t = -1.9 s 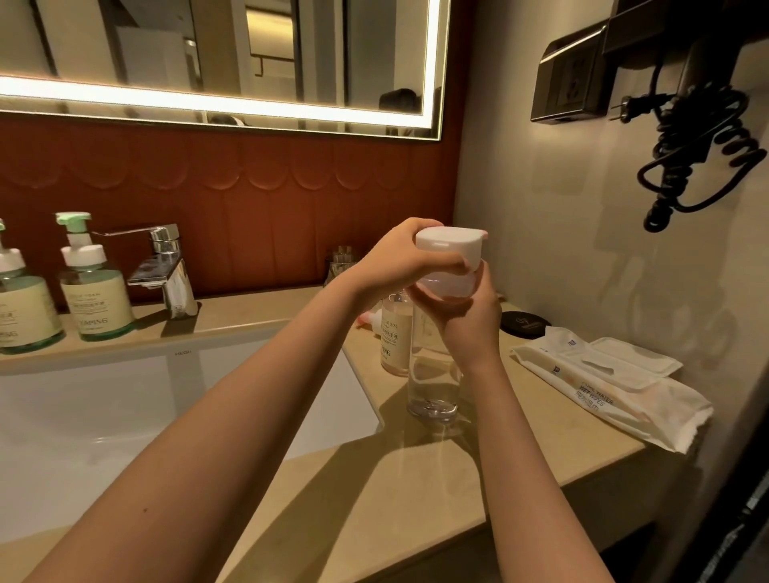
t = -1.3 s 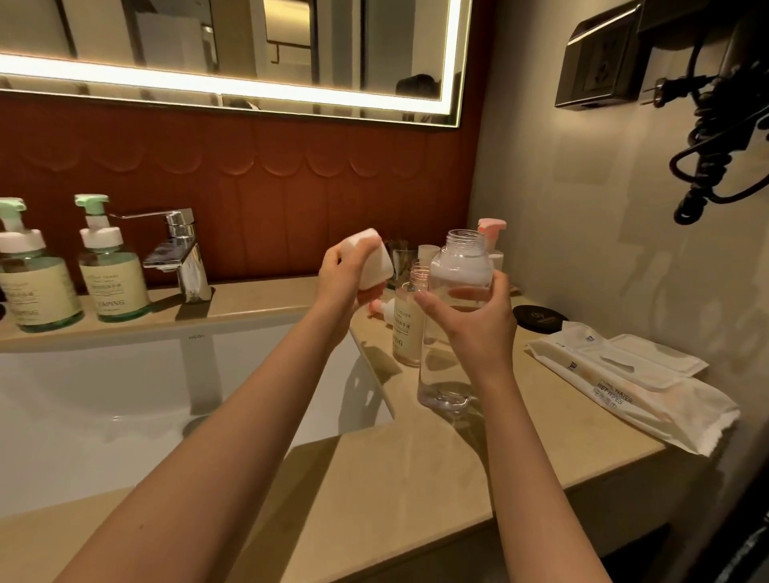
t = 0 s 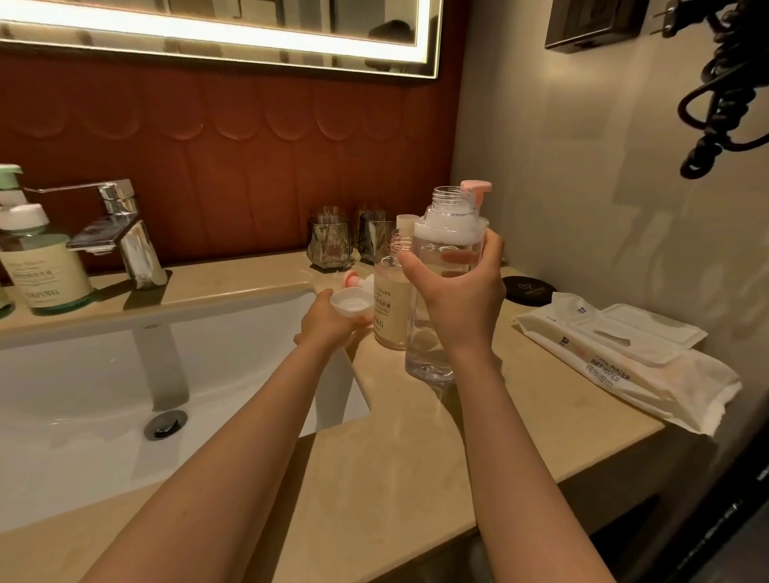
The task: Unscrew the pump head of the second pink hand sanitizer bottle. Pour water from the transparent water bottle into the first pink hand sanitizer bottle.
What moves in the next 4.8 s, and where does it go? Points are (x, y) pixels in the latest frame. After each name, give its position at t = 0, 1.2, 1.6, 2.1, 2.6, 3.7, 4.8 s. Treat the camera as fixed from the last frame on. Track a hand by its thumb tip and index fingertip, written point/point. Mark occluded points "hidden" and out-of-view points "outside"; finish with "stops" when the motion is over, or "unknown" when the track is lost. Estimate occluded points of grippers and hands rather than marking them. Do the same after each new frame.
transparent water bottle: (443, 288) (468, 272) (504, 276) (517, 259) (511, 255) (503, 254) (501, 252)
white bottle cap: (352, 303) hidden hidden (332, 302) stops
pink hand sanitizer bottle: (393, 298) (369, 291) (396, 300) (397, 304) (394, 305) (390, 310) (385, 308)
left hand: (374, 311)/(330, 289) (396, 304)/(347, 241) (426, 321)/(382, 255) (426, 322)/(388, 260) (422, 321)/(384, 261) (417, 319)/(377, 264) (413, 316)/(368, 262)
right hand: (400, 251)/(470, 222) (405, 282)/(456, 214) (437, 281)/(475, 209) (447, 276)/(468, 197) (443, 276)/(462, 192) (435, 273)/(452, 191) (436, 273)/(449, 193)

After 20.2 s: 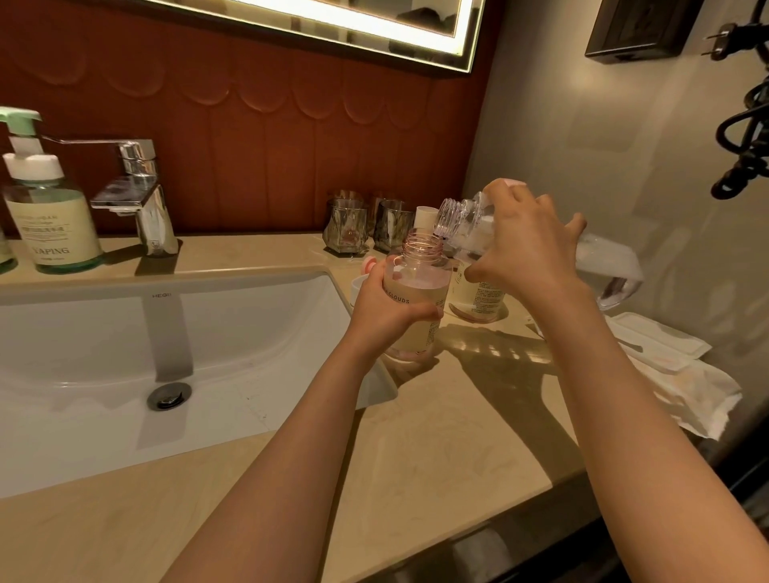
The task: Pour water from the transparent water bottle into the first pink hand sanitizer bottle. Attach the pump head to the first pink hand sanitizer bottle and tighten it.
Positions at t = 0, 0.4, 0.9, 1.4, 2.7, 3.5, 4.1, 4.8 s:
transparent water bottle: (541, 246) (522, 260) (487, 267) (490, 272) (496, 266) stops
pink hand sanitizer bottle: (416, 297) (416, 298) (416, 297) (415, 298) (342, 273) (334, 279) (341, 275) (328, 288)
pink and white pump head: (370, 264) (370, 264) (370, 264) (370, 264) (370, 264) (379, 268) (382, 234) (342, 91)
left hand: (441, 308)/(398, 256) (439, 320)/(393, 254) (440, 318)/(396, 253) (439, 320)/(397, 252) (379, 281)/(316, 243) (370, 287)/(304, 250) (376, 286)/(317, 248) (356, 302)/(299, 264)
right hand: (465, 268)/(482, 195) (451, 271)/(483, 205) (439, 250)/(482, 200) (460, 245)/(497, 215) (430, 236)/(417, 196) (381, 273)/(397, 265) (383, 241)/(394, 234) (374, 87)/(390, 86)

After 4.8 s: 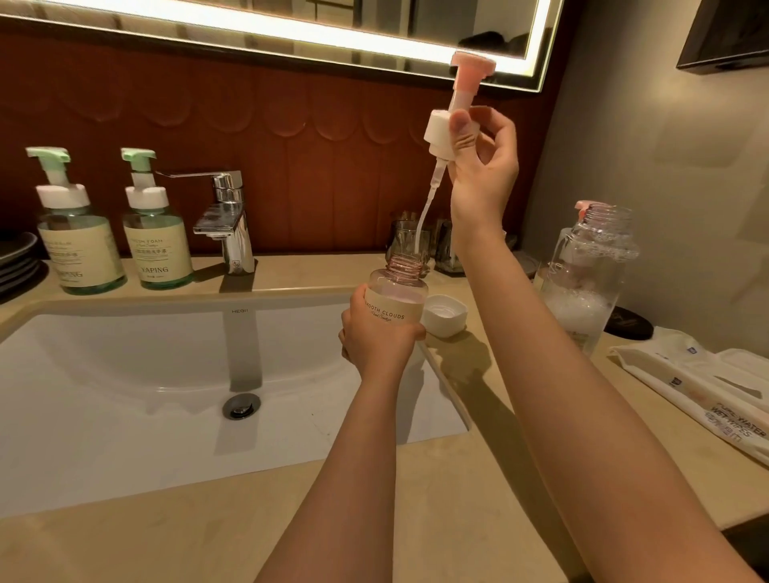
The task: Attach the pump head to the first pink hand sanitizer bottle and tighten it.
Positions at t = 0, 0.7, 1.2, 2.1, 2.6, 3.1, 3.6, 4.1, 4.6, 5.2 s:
pink hand sanitizer bottle: (395, 310) (438, 305) (449, 318) (450, 321) (452, 320) (449, 320) (451, 321) (450, 322) (452, 322) (438, 295)
pink and white pump head: (452, 130) (452, 226) (475, 252) (470, 257) (472, 255) (466, 256) (467, 258) (474, 261) (476, 262) (436, 220)
left hand: (424, 325)/(368, 286) (473, 316)/(419, 269) (484, 330)/(437, 278) (490, 332)/(437, 276) (487, 331)/(436, 279) (488, 329)/(432, 277) (487, 330)/(430, 277) (487, 330)/(433, 277) (487, 326)/(438, 277) (476, 295)/(420, 261)
right hand: (456, 117)/(471, 114) (444, 214)/(467, 192) (445, 241)/(471, 219) (443, 244)/(473, 214) (446, 244)/(474, 215) (452, 247)/(476, 212) (441, 252)/(483, 212) (439, 251)/(486, 218) (442, 251)/(493, 208) (466, 249)/(483, 216)

